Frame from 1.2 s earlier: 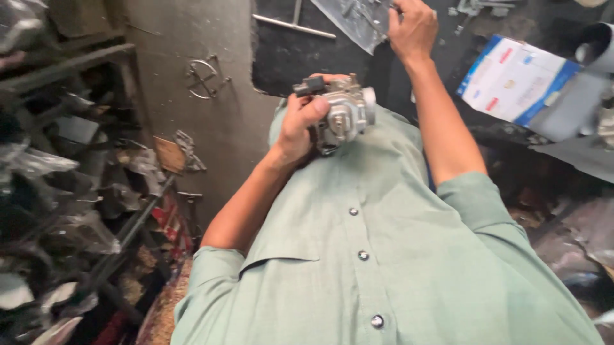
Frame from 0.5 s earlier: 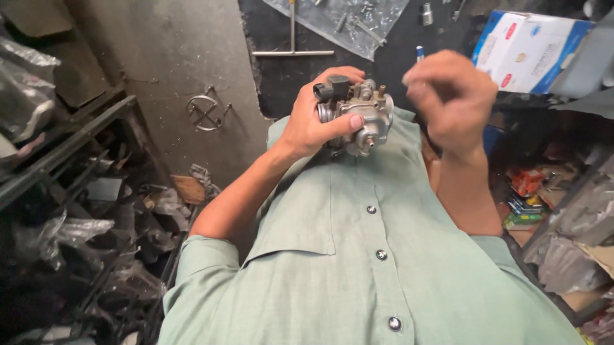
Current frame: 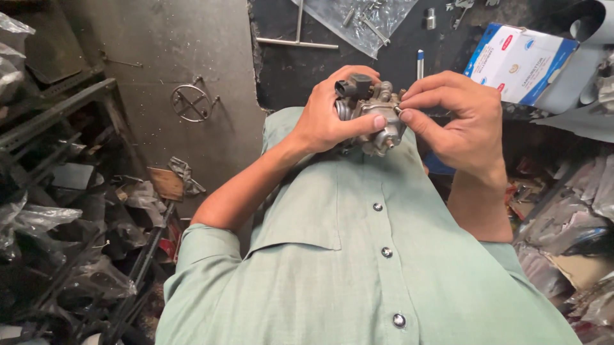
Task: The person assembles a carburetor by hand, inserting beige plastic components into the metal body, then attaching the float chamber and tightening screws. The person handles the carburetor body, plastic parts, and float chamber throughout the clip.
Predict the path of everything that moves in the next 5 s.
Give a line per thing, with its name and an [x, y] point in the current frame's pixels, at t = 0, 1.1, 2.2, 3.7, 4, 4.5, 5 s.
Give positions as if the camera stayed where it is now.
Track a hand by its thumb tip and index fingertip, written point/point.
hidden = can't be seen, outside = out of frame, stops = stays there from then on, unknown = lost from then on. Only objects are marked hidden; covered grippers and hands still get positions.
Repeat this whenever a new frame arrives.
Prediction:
metal carburetor: [371, 115] [364, 88] [366, 81] [322, 60] [319, 56] [331, 50] [350, 50]
small metal screw: hidden hidden hidden hidden hidden [385, 16] [364, 76]
left hand: [380, 122]/[375, 84] [363, 77]/[369, 59] [349, 52]/[377, 58] [299, 44]/[325, 36] [295, 41]/[318, 31] [285, 20]/[330, 25] [307, 19]/[347, 28]
right hand: [405, 112]/[409, 103] [395, 16]/[396, 12] [420, 79]/[431, 75] [361, 23]/[363, 18] [377, 14]/[382, 6] [377, 9]/[378, 4] [376, 70]/[386, 78]

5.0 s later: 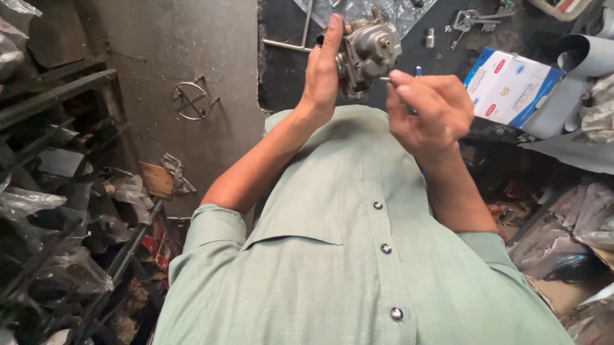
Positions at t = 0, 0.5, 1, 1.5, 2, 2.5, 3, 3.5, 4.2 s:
metal carburetor: [367, 56] [367, 60] [369, 55] [369, 55] [369, 56] [369, 54] [377, 60] [384, 67] [417, 105]
small metal screw: [386, 79] [358, 78] [364, 75] [364, 76] [364, 77] hidden hidden hidden hidden
left hand: [331, 21]/[365, 36] [334, 34]/[354, 43] [343, 39]/[343, 25] [348, 43]/[345, 26] [350, 43]/[347, 26] [336, 35]/[345, 24] [335, 37]/[361, 36] [341, 31]/[381, 33] [384, 81]/[421, 71]
right hand: [396, 75]/[409, 81] [366, 79]/[366, 70] [370, 77]/[370, 61] [376, 79]/[374, 52] [372, 81]/[371, 51] [354, 99]/[353, 86] [354, 107]/[354, 98] [429, 85]/[440, 75] outside

